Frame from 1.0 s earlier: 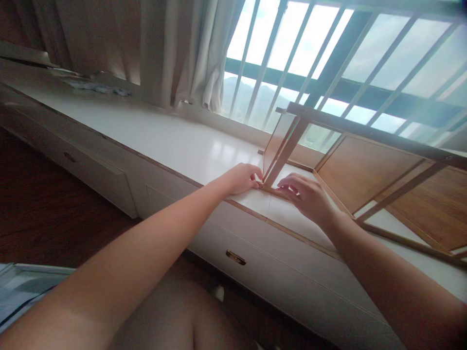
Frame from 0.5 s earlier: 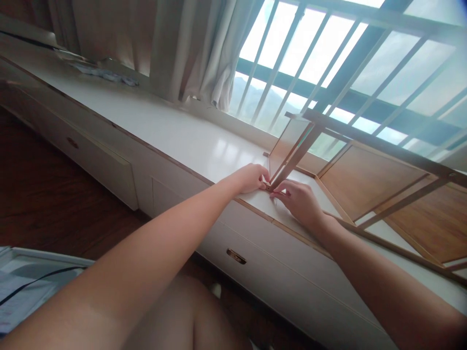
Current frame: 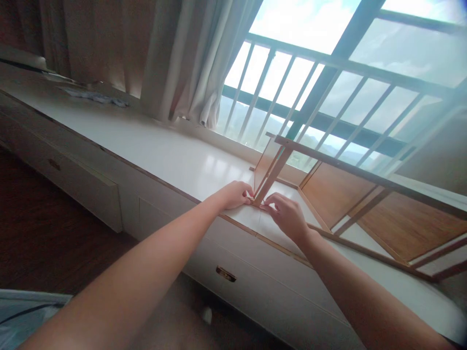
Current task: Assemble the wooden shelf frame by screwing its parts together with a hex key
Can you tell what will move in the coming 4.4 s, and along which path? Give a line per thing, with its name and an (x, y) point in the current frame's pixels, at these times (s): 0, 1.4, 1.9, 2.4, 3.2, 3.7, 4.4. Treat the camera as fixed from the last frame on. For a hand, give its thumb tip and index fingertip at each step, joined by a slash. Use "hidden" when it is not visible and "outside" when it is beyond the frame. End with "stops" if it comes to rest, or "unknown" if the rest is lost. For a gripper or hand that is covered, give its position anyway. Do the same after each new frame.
wooden shelf frame: (347, 199) (359, 201) (346, 198) (341, 200) (347, 210) (367, 224) (353, 221)
left hand: (249, 203)/(253, 199) (262, 200)/(258, 200) (260, 204)/(248, 206) (267, 213)/(255, 206) (295, 250)/(300, 247) (303, 264)/(311, 261) (337, 269)/(342, 289)
right hand: (263, 205)/(265, 208) outside unknown

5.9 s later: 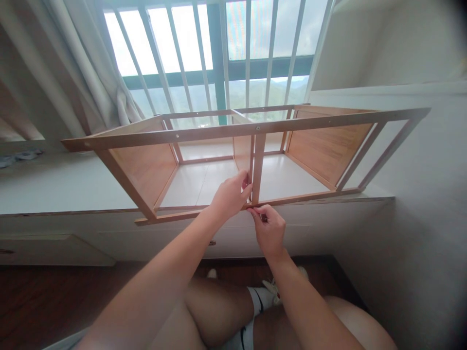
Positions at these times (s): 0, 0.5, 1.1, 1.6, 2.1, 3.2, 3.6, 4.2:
left hand: (250, 186)/(249, 187) (250, 186)/(248, 188) (249, 186)/(247, 187) (249, 191)/(248, 188) (247, 207)/(250, 187) stops

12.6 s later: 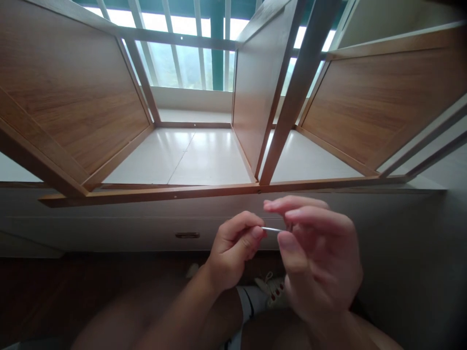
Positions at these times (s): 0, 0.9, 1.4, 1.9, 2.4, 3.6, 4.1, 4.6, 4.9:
silver hex key: (274, 229) (262, 212) (254, 219) (260, 215) (264, 211) stops
left hand: (261, 232)/(263, 241) (253, 212)/(260, 217) (257, 210)/(261, 223) (261, 208)/(269, 216) (261, 212)/(270, 216) (257, 216)/(269, 206) stops
right hand: (289, 237)/(296, 220) (274, 232)/(271, 221) (270, 238)/(261, 233) (268, 235)/(258, 228) (268, 232)/(260, 226) (264, 222)/(266, 218) (270, 220)/(270, 228) (274, 216)/(270, 229) (270, 219)/(269, 232)

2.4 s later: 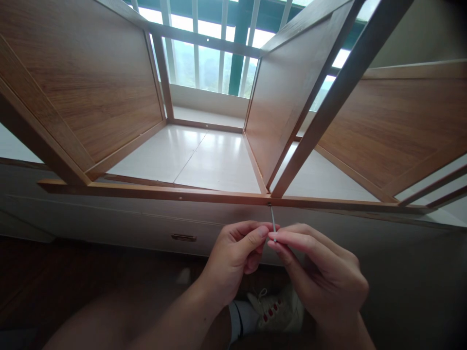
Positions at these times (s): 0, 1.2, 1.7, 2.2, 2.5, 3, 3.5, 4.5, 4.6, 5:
left hand: (270, 226)/(278, 230) (266, 230)/(278, 220) (263, 229)/(277, 219) (262, 229)/(277, 219) (262, 229)/(278, 221) (263, 231)/(278, 220) (262, 232)/(275, 221) (263, 241)/(268, 251) (267, 246)/(271, 258) (273, 257)/(271, 275)
right hand: (276, 249)/(270, 242) (274, 238)/(277, 234) (280, 237)/(279, 245) (286, 232)/(278, 246) (281, 235)/(278, 250) (270, 239)/(272, 251) (275, 237)/(275, 251) (276, 236)/(277, 254) (276, 236)/(277, 253) (274, 238)/(271, 254)

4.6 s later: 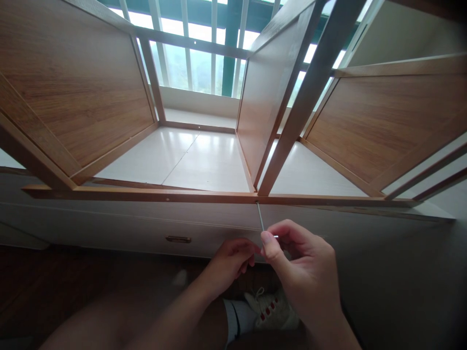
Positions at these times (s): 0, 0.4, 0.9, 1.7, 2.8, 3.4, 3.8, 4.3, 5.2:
left hand: (258, 244)/(263, 256) (264, 255)/(263, 274) (266, 263)/(266, 280) (264, 263)/(267, 278) (265, 266)/(264, 281) (269, 263)/(268, 278) (269, 260)/(268, 274) (266, 267)/(268, 282) (265, 267)/(262, 284)
right hand: (263, 234)/(264, 251) (260, 236)/(258, 252) (264, 235)/(257, 245) (265, 234)/(252, 241) (260, 236)/(257, 250) (260, 234)/(250, 243) (259, 233)/(248, 242) (261, 234)/(258, 256) (262, 230)/(248, 243)

